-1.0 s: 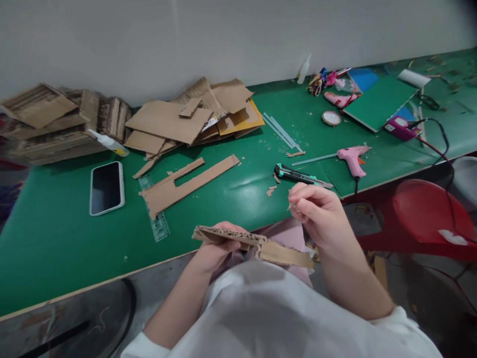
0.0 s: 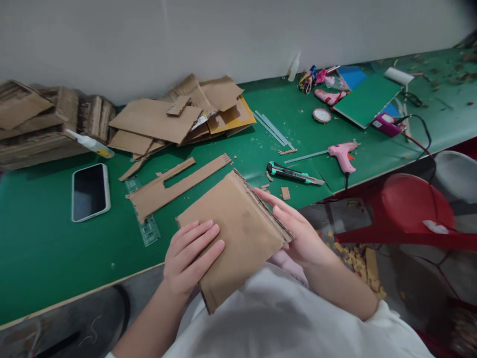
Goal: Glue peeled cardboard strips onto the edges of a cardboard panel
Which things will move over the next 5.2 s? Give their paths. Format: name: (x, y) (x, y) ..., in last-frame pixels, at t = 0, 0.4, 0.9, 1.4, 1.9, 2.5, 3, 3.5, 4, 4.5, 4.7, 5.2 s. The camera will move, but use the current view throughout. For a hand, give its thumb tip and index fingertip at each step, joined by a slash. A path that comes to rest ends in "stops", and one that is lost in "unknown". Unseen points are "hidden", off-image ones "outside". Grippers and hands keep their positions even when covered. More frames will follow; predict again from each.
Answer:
brown cardboard panel with edge strips: (233, 235) (233, 233) (233, 227) (235, 218) (239, 230) (252, 255) (256, 252) (256, 239) (253, 235) (253, 235) (251, 230) (245, 226)
left hand: (210, 252)/(225, 242) (210, 249)/(227, 244) (213, 245)/(231, 241) (217, 237)/(233, 235) (216, 217)/(214, 201) (241, 227)/(237, 237) (244, 222)/(235, 235) (238, 217)/(236, 222) (243, 231)/(236, 221) (244, 228)/(236, 220) (234, 222)/(227, 216) (231, 227)/(222, 221)
right hand: (273, 207)/(258, 194) (274, 205)/(261, 186) (276, 197)/(262, 184) (262, 215)/(260, 179) (262, 235)/(242, 194) (239, 207)/(242, 220) (237, 206)/(249, 219) (248, 201)/(263, 216) (250, 211)/(266, 224) (256, 209)/(267, 224) (282, 200)/(275, 211) (276, 226)/(274, 215)

